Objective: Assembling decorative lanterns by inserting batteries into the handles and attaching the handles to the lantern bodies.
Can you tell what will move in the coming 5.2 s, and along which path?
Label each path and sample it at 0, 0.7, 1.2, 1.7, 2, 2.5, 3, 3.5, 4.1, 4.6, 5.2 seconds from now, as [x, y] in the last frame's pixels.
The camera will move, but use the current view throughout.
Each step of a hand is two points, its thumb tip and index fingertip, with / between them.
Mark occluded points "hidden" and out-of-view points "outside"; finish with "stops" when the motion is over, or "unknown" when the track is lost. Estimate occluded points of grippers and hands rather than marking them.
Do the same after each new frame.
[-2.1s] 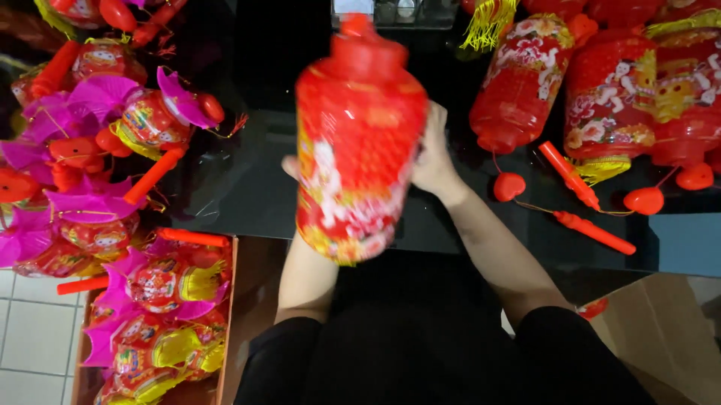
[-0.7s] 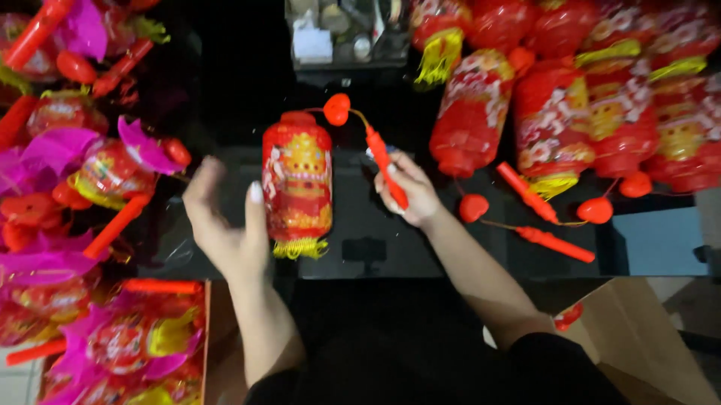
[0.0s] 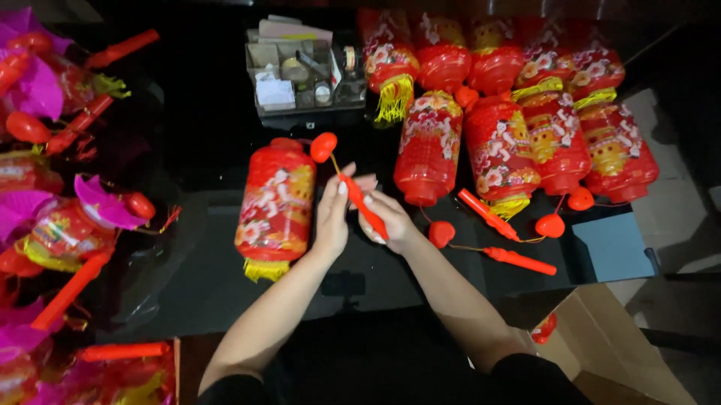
red plastic handle tube: [365, 208] [357, 200] [359, 194] [356, 196] [357, 196] [357, 198] [356, 200] [351, 197] [353, 201] [355, 199] [357, 194]
left hand: [342, 185]/[351, 166] [338, 187]/[342, 175] [331, 183]/[336, 170] [326, 181]/[332, 169] [324, 181]/[331, 169] [325, 182]/[331, 170] [324, 183]/[332, 171] [325, 182]/[332, 171] [325, 181]/[332, 169] [327, 181]/[333, 169] [359, 201]/[338, 189]
right hand: [369, 197]/[355, 195] [359, 207]/[360, 192] [364, 204]/[370, 193] [368, 206]/[370, 207] [362, 210]/[369, 193] [371, 207]/[366, 196] [368, 210]/[370, 197] [374, 201]/[365, 222] [359, 215]/[354, 213] [359, 210]/[358, 205] [361, 205]/[356, 198]

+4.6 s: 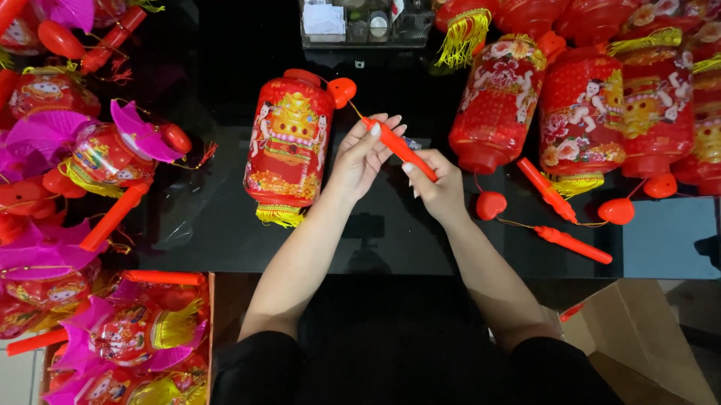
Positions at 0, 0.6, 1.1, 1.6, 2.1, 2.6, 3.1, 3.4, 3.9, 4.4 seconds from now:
red plastic handle tube: [404, 152] [408, 147] [367, 136] [373, 140] [389, 149] stops
blue and white battery: [410, 142] [410, 142] [410, 142] [400, 141] [412, 87] [403, 94] [402, 97] [398, 100] [396, 109] hidden
left hand: [376, 128]/[384, 114] [409, 155]/[388, 139] [368, 124]/[355, 124] [376, 132]/[359, 129] [394, 142]/[380, 135] stops
right hand: [407, 165]/[407, 159] [411, 159]/[406, 151] [399, 157]/[400, 144] [402, 168]/[395, 152] [412, 90]/[419, 70] [406, 101]/[407, 75] [405, 106]/[404, 78] [409, 102]/[401, 86] [427, 86]/[398, 101] [421, 89]/[406, 83]

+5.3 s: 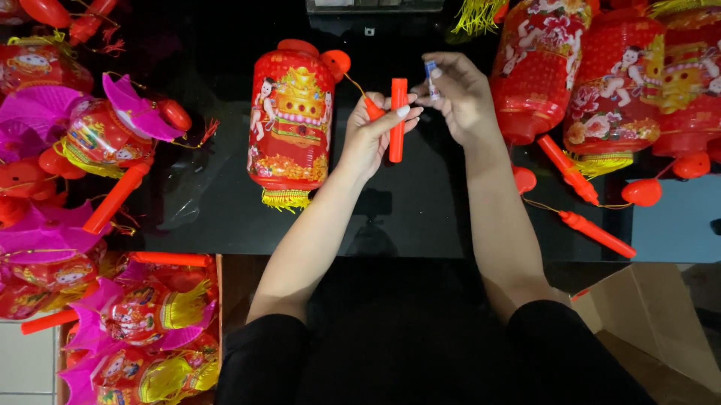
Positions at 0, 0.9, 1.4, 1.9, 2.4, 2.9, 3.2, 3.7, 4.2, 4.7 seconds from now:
red plastic handle tube: [398, 120] [407, 128] [409, 132] [405, 128] [403, 118] [406, 100] [410, 119] [415, 123] stops
blue and white battery: [433, 79] [432, 73] [430, 79] [415, 88] [408, 79] [399, 70] hidden hidden hidden hidden
left hand: [403, 112]/[385, 108] [419, 124]/[396, 114] [421, 129]/[400, 114] [415, 122]/[392, 112] [411, 113]/[387, 109] [400, 97]/[387, 98] [389, 84]/[394, 81] [395, 90]/[393, 80] [404, 94]/[400, 77] [403, 97]/[399, 78]
right hand: [428, 74]/[424, 60] [436, 68]/[449, 59] [442, 64]/[440, 61] [437, 68]/[416, 83] [419, 79]/[411, 60] [406, 127]/[413, 95] [421, 137]/[414, 119] [411, 136]/[418, 119] [415, 132]/[421, 121] [415, 130]/[420, 118]

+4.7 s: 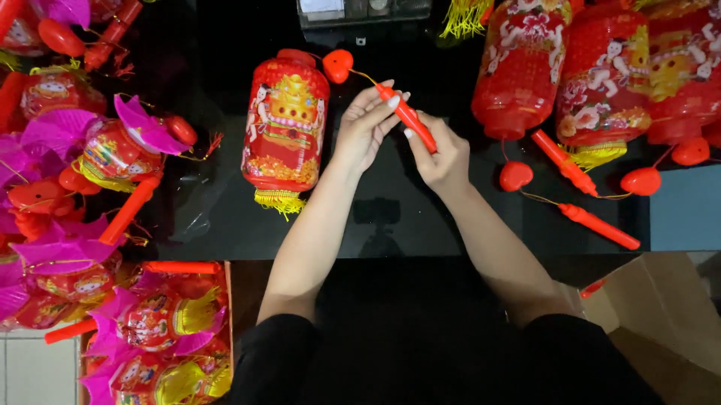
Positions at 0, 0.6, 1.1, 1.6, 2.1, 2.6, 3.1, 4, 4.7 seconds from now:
left hand: [396, 100]/[392, 82] [394, 96]/[394, 81] [398, 102]/[396, 79] [392, 99]/[394, 80] [397, 102]/[397, 84] [395, 103]/[397, 85] [402, 107]/[400, 89] [395, 100]/[393, 93] [398, 110]/[399, 96]
right hand: [409, 131]/[413, 119] [413, 128]/[414, 120] [423, 116]/[410, 137] [413, 125]/[401, 124] [409, 130]/[404, 127] [403, 136]/[408, 124] [400, 138]/[404, 128] [400, 137]/[402, 121] [411, 127]/[397, 139]

